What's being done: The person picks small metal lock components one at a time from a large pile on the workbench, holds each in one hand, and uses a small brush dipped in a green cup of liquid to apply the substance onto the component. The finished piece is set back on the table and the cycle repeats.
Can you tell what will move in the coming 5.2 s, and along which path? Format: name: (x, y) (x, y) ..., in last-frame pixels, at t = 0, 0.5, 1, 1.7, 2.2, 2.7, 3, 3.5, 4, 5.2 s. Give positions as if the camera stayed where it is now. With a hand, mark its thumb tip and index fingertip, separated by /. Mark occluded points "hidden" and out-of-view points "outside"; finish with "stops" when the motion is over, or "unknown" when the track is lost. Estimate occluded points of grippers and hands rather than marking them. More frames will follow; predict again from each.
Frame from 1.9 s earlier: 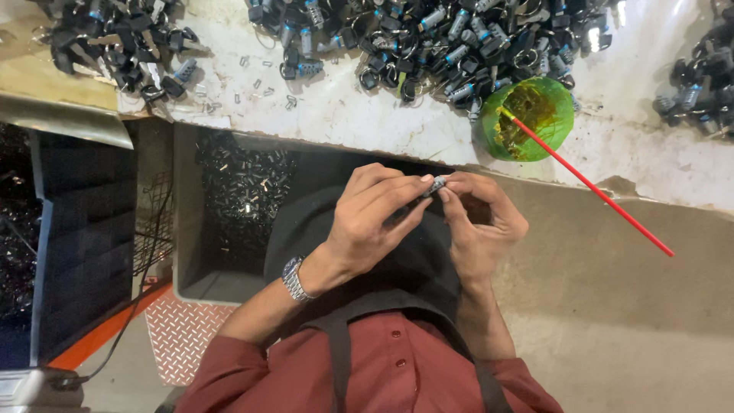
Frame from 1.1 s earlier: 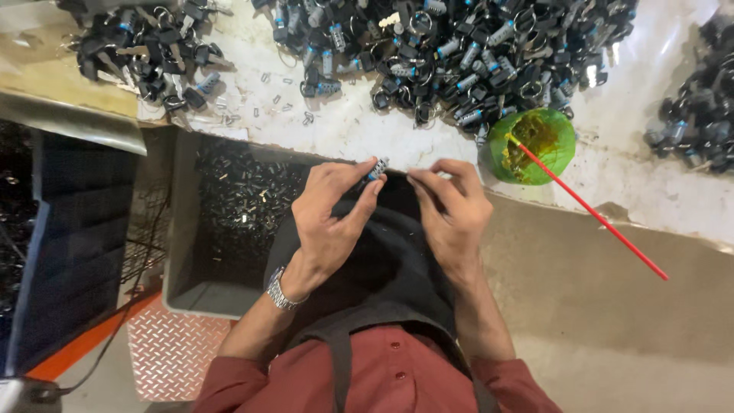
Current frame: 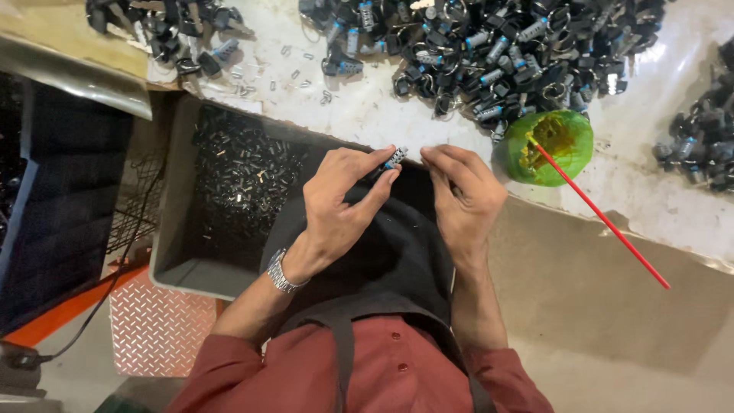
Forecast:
red-handled brush: (599, 212) (599, 212) (599, 212) (599, 212) (601, 227) (603, 235) (559, 240) (600, 245) (588, 223) (588, 223)
grey lock cylinder with black key: (392, 161) (391, 160) (398, 166) (436, 193) (433, 195) (425, 193) (453, 192) (449, 193) hidden hidden
grey lock cylinder with black key: (344, 67) (344, 67) (344, 67) (344, 67) (344, 67) (344, 67) (344, 67) (344, 67) (348, 76) (435, 204)
left hand: (391, 174)/(388, 147) (389, 173)/(386, 146) (397, 180)/(394, 154) (425, 206)/(428, 190) (425, 206)/(430, 185) (420, 202)/(425, 182) (448, 203)/(450, 181) (438, 207)/(440, 184) (353, 114)/(352, 77) (422, 200)/(435, 205)
right hand: (431, 165)/(431, 152) (426, 150)/(431, 144) (432, 168)/(437, 161) (441, 196)/(455, 193) (621, 241)/(601, 222) (627, 251)/(603, 231) (599, 268)/(577, 251) (630, 278)/(618, 256) (451, 193)/(459, 182) (452, 205)/(462, 203)

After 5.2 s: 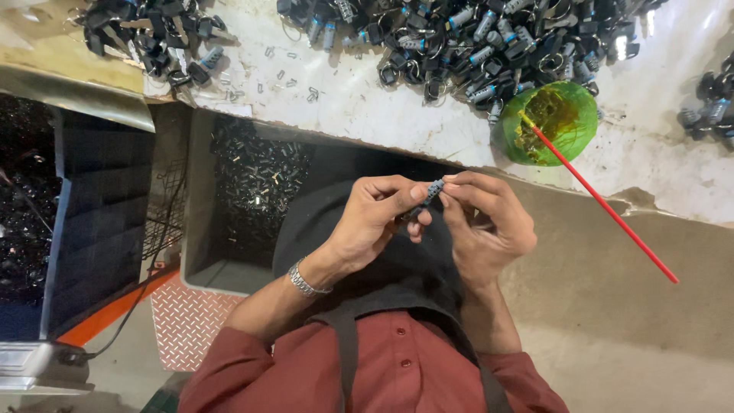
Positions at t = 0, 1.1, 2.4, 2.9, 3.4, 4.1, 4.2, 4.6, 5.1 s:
grey lock cylinder with black key: (431, 190) (410, 190) hidden hidden hidden hidden hidden hidden hidden
grey lock cylinder with black key: hidden hidden hidden hidden hidden (346, 83) (340, 85) (374, 134) (390, 144)
left hand: (417, 187)/(432, 192) (396, 182)/(412, 182) (276, 150)/(274, 141) (404, 79)/(406, 53) (320, 102)/(336, 75) (338, 96)/(337, 70) (330, 100)/(330, 74) (368, 142)/(372, 118) (389, 161)/(384, 132)
right hand: (447, 190)/(457, 187) (630, 209)/(598, 188) (571, 186)/(552, 193) (422, 149)/(438, 119) (395, 158)/(424, 106) (415, 134)/(417, 121) (415, 133)/(417, 120) (417, 134)/(415, 120) (426, 144)/(428, 133)

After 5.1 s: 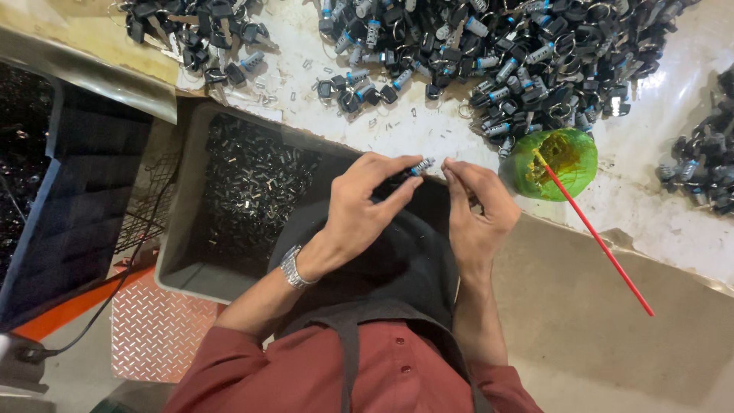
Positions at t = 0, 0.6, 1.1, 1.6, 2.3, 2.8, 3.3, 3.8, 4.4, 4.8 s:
red-handled brush: (594, 234) (594, 234) (594, 234) (592, 239) (542, 251) (590, 244) stops
grey lock cylinder with black key: (419, 169) (442, 192) (441, 204) (435, 194) (458, 194) (369, 163) hidden hidden hidden hidden
grey lock cylinder with black key: (360, 95) (360, 95) (360, 95) (360, 95) (360, 95) (360, 95) (397, 96) (421, 182) (449, 200) (435, 200)
left hand: (414, 184)/(415, 157) (428, 206)/(435, 186) (434, 215)/(438, 193) (429, 206)/(434, 183) (450, 207)/(456, 181) (366, 175)/(366, 156) (400, 109)/(392, 88) (425, 195)/(420, 171) (437, 221)/(444, 198) (436, 213)/(433, 190)
right hand: (449, 172)/(452, 163) (446, 199)/(454, 194) (518, 213)/(522, 214) (602, 246)/(581, 228) (566, 272)/(548, 256) (588, 237)/(573, 233) (424, 174)/(451, 140) (457, 188)/(462, 178) (455, 207)/(465, 205) (561, 238)/(571, 233)

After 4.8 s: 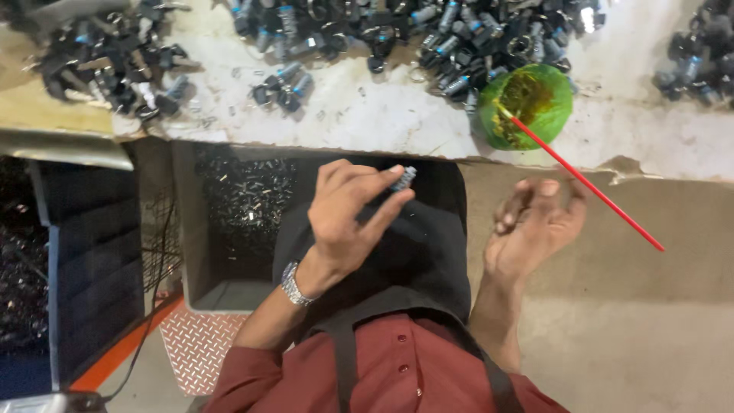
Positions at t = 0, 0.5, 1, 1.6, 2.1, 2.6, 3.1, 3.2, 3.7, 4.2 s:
red-handled brush: (581, 179) (581, 183) (533, 193) (579, 178) (579, 175) (579, 175) (579, 175) (579, 175) (579, 175) (587, 185)
grey lock cylinder with black key: (403, 180) (404, 171) (421, 161) (302, 147) hidden hidden hidden hidden hidden hidden
grey lock cylinder with black key: (296, 89) (296, 89) (296, 89) (296, 89) (304, 93) (392, 165) (421, 188) (426, 189) (425, 190) (389, 178)
left hand: (407, 192)/(395, 171) (402, 183)/(397, 158) (419, 178)/(412, 154) (317, 162)/(303, 143) (307, 111)/(297, 87) (388, 182)/(380, 151) (418, 204)/(412, 176) (420, 205)/(415, 176) (418, 205)/(415, 180) (389, 189)/(385, 165)
right hand: (553, 183)/(564, 174) (598, 180)/(572, 164) (567, 207)/(545, 189) (578, 164)/(564, 157) (390, 175)/(421, 115) (434, 182)/(442, 174) (440, 183)/(449, 181) (440, 182)/(448, 181) (470, 174)/(484, 175) (604, 195)/(579, 180)

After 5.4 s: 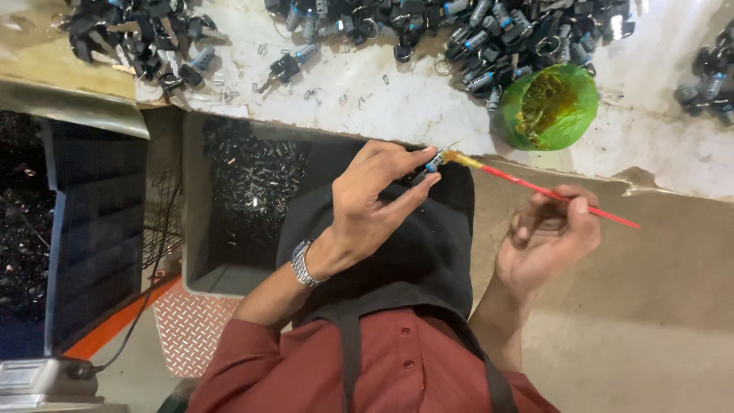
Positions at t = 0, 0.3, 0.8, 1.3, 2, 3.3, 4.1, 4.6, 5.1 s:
red-handled brush: (542, 192) (587, 150) (605, 159) (605, 159) (605, 159) (550, 198) (605, 181) (611, 176) (611, 176)
grey lock cylinder with black key: (434, 163) (321, 144) hidden hidden hidden hidden hidden hidden hidden
grey lock cylinder with black key: (298, 57) (298, 57) (297, 58) (382, 148) (423, 180) (443, 165) hidden hidden hidden
left hand: (433, 176)/(429, 150) (327, 162)/(318, 143) (296, 71)/(282, 44) (368, 156)/(365, 125) (419, 197)/(415, 168) (434, 182)/(432, 156) (342, 145)/(344, 129) (391, 42)/(375, 32) (337, 87)/(320, 58)
right hand: (592, 208)/(570, 199) (629, 188)/(597, 177) (417, 168)/(436, 135) (401, 163)/(403, 149) (440, 180)/(449, 174) (593, 214)/(565, 205) (586, 168)/(574, 161) (407, 91)/(422, 53) (402, 91)/(418, 50)

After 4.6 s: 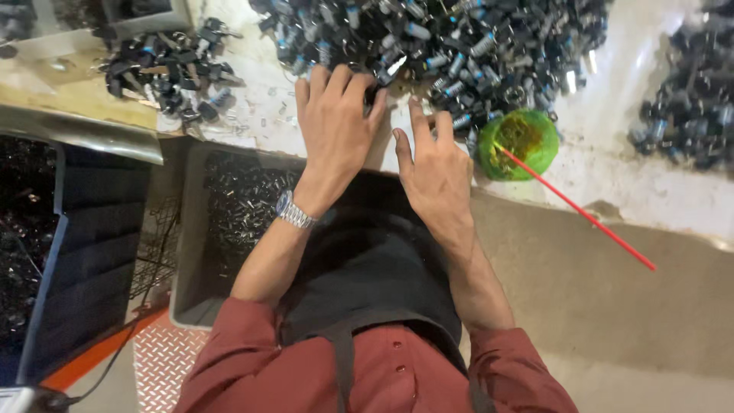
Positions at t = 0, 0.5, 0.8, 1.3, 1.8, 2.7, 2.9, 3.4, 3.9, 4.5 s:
red-handled brush: (576, 206) (576, 206) (576, 206) (576, 206) (576, 206) (576, 206) (576, 206) (591, 215) (543, 215) (527, 221)
grey lock cylinder with black key: hidden (331, 104) (303, 134) (351, 153) (385, 174) (421, 204) (422, 207) (396, 201) (413, 186) (416, 186)
left hand: (384, 91)/(370, 82) (337, 125)/(324, 101) (320, 139)/(316, 120) (352, 167)/(348, 135) (377, 184)/(385, 171) (406, 206)/(419, 202) (406, 206)/(419, 203) (387, 199)/(399, 194) (398, 181)/(417, 181) (397, 181)/(417, 185)
right hand: (397, 131)/(410, 100) (393, 131)/(406, 98) (385, 165)/(384, 128) (403, 167)/(403, 156) (420, 168)/(422, 157) (433, 208)/(441, 203) (452, 203)/(462, 202) (603, 217)/(579, 207) (577, 232)/(561, 220) (549, 238)/(539, 223)

